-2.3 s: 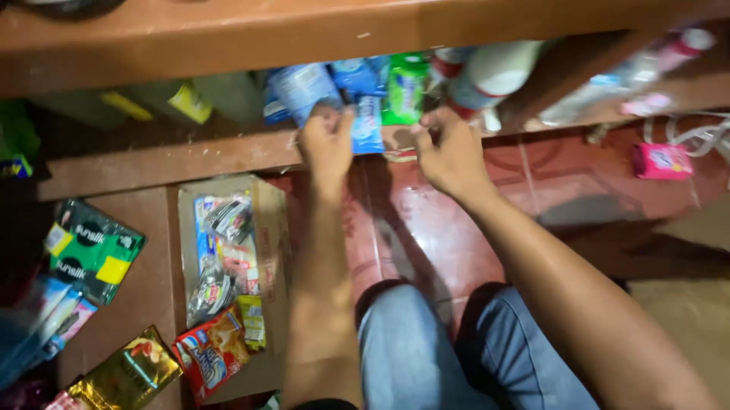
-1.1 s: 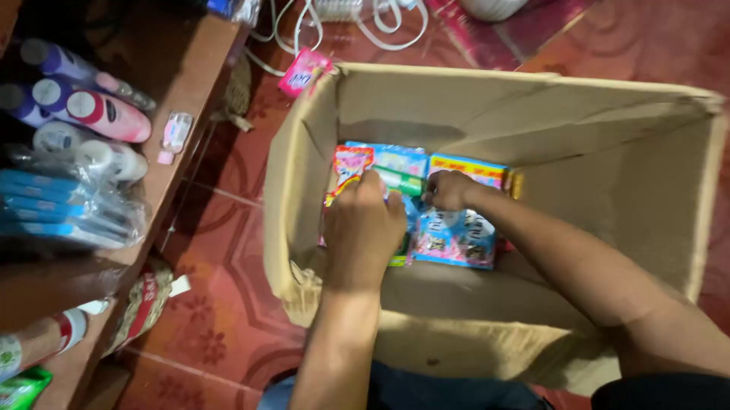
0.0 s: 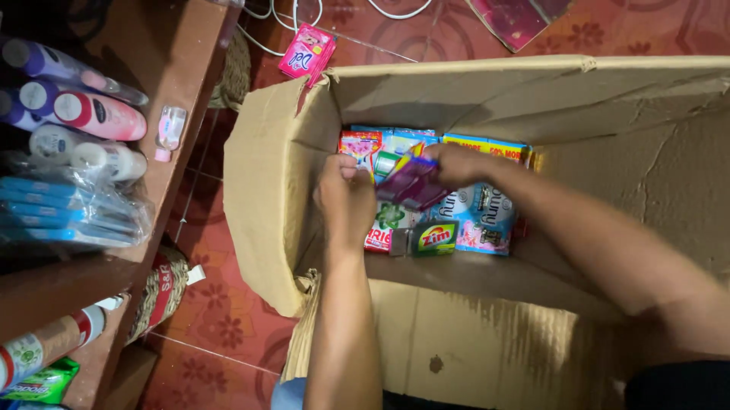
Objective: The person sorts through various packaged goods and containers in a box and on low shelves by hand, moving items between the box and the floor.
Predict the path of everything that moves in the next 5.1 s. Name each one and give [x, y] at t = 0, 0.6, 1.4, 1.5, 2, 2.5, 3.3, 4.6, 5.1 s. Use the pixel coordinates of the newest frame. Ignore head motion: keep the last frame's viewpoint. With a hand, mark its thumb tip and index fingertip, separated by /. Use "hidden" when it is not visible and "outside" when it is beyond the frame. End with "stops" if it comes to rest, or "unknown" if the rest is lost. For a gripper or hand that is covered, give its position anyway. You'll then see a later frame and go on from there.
white Ariel detergent sachets: [386, 222] [386, 222] [392, 230] [387, 220] [464, 198] [507, 155] [434, 152] [413, 147] [408, 150]
purple and white shampoo sachets: [408, 182] [415, 183] [382, 170] [366, 153] [388, 189] [386, 229] stops
left hand: [355, 167]/[352, 164] [406, 183]/[388, 153] [365, 188]/[356, 167] [362, 187]/[353, 168] [374, 203]/[368, 188] [368, 142]/[382, 143] [408, 134]/[394, 99] [426, 145]/[415, 114] [408, 142]/[390, 107]
right hand: [431, 184]/[417, 175] [411, 175]/[399, 171] [391, 230]/[388, 202] [393, 235]/[383, 211] [475, 214]/[459, 191] [479, 157]/[456, 146] [431, 138]/[440, 121] [404, 196]/[403, 190] [385, 156]/[377, 138]

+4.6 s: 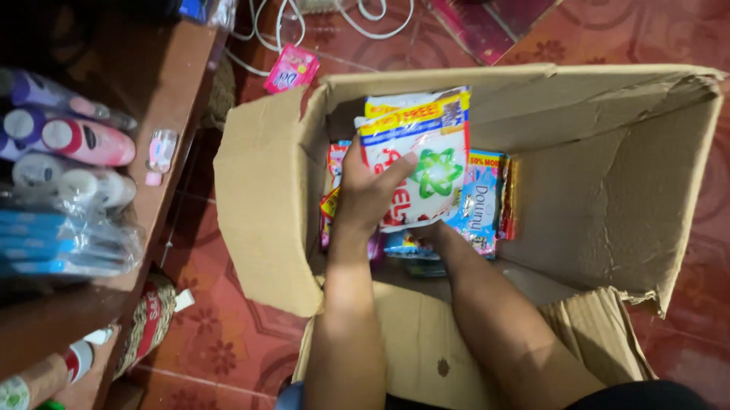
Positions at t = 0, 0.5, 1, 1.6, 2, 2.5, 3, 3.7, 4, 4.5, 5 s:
white Ariel detergent sachets: [415, 162] [398, 164] [397, 166] [390, 165] [396, 162] [395, 165] [386, 172] [388, 187] [395, 207] outside outside
pink Surf detergent sachets: hidden hidden hidden hidden hidden hidden hidden [458, 183] [493, 169] [386, 191] outside
purple and white shampoo sachets: [371, 245] [371, 245] [371, 245] [396, 236] [384, 240] [385, 246] [401, 245] [401, 245] [401, 245] hidden hidden
left hand: [416, 159]/[403, 130] [398, 157]/[380, 125] [398, 155]/[376, 133] [395, 150]/[375, 127] [399, 151]/[377, 130] [396, 156]/[376, 135] [388, 155]/[370, 130] [385, 174]/[361, 153] [395, 196]/[352, 157] outside outside
right hand: [393, 209]/[391, 204] [373, 171]/[365, 154] [385, 147]/[369, 131] [406, 145]/[382, 137] [383, 161]/[366, 148] [375, 158]/[357, 148] [398, 195]/[393, 186] [455, 177]/[459, 169] [485, 165]/[493, 143] [402, 202]/[400, 197] outside

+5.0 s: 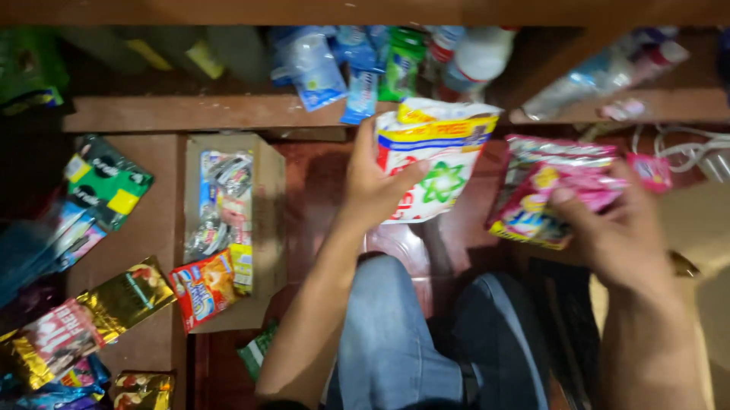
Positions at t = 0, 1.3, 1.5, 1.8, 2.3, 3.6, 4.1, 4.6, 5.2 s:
white Ariel detergent sachets: [431, 159] [325, 79] [321, 76] [317, 67] [314, 70] [314, 66] [314, 66] [314, 66] hidden
pink Surf detergent sachets: [553, 191] [390, 124] [388, 113] [383, 81] [382, 71] [373, 58] stops
left hand: [428, 162]/[399, 113] [340, 97]/[319, 72] [333, 89]/[313, 65] [324, 78]/[305, 55] [323, 79]/[303, 58] [339, 89]/[320, 76] [519, 125]/[510, 100] outside outside
right hand: [563, 187]/[578, 160] [392, 121]/[395, 102] [392, 110]/[396, 94] [386, 73]/[389, 60] [382, 31]/[387, 21] [387, 83]/[395, 79] [619, 136]/[611, 116] outside outside

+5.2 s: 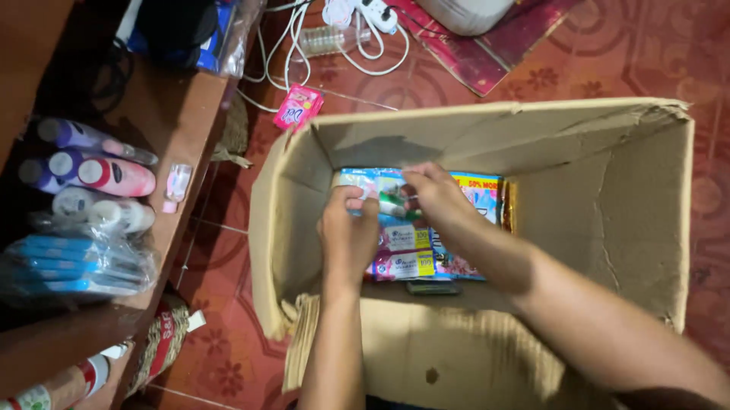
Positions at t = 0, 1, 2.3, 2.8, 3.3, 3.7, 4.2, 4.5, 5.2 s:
large blue Downy sachets: [470, 222] [470, 222] [470, 222] [470, 222] [460, 230] [448, 230] [439, 225] [453, 228] [475, 245]
purple and white shampoo sachets: [404, 251] hidden [392, 178] [360, 221] [371, 190] [368, 191] [374, 187] [374, 213] [332, 253]
small green bottle: [395, 202] hidden hidden [382, 215] [356, 225] stops
left hand: [372, 193]/[361, 190] [391, 196]/[381, 188] [381, 140]/[375, 146] [384, 193]/[368, 180] [374, 214]/[354, 192] [367, 207]/[353, 190] [370, 202]/[359, 185] [371, 221]/[365, 213] [431, 218]/[438, 203]
right hand: [406, 170]/[404, 177] [379, 231]/[381, 221] [402, 154]/[388, 145] [414, 223]/[424, 227] [457, 228]/[476, 229] [462, 220]/[468, 219] [460, 215]/[466, 212] [470, 208]/[474, 209] [509, 227]/[490, 218]

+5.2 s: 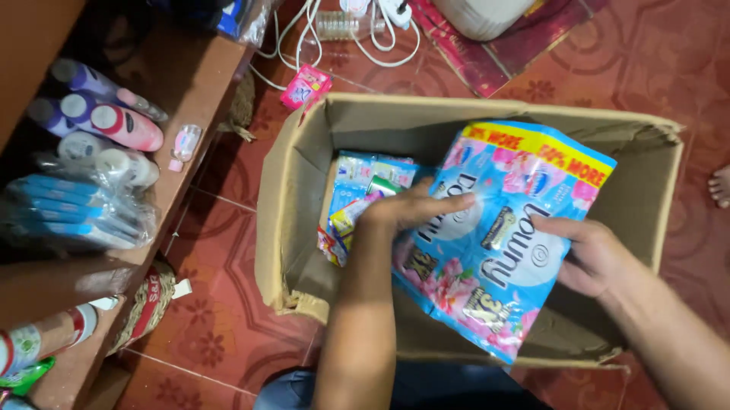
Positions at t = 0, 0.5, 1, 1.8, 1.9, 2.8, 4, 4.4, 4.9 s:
large blue Downy sachets: [502, 233] [486, 241] [530, 256] [499, 236] [502, 229] [481, 231] [504, 225] [341, 246] outside
left hand: [469, 200]/[467, 191] [473, 212]/[477, 182] [469, 221]/[497, 202] [392, 210]/[420, 212] [390, 178]/[435, 181] [468, 213]/[467, 179] [458, 237]/[430, 175] outside/[196, 312] outside
right hand: [538, 218]/[517, 210] [519, 225]/[495, 204] [575, 233]/[539, 196] [568, 223]/[559, 183] [557, 212]/[549, 190] [534, 213]/[483, 200] [543, 241]/[550, 175] [455, 205]/[428, 173] outside

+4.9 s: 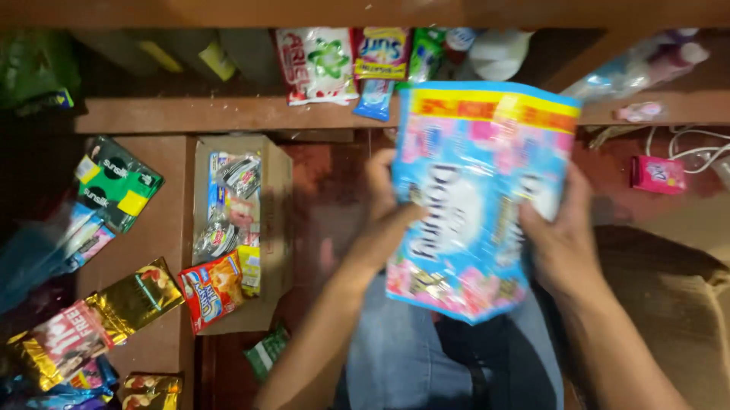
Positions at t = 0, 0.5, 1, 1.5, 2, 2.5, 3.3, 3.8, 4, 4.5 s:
large open cardboard box: [667, 296] [667, 296] [667, 296] [667, 296] [667, 296] [667, 296] outside outside outside outside
large blue Downy sachets: [479, 199] [386, 92] [395, 85] [399, 82] [416, 84] stops
left hand: [426, 207]/[408, 150] [344, 46]/[320, 10] [370, 16]/[363, 2] [372, 19]/[366, 7] [399, 70]/[387, 51] [641, 245]/[660, 215] outside outside outside outside
right hand: [523, 205]/[556, 156] [431, 40]/[441, 21] [422, 41]/[433, 23] [415, 44]/[424, 35] [474, 133]/[478, 118] outside outside outside outside outside

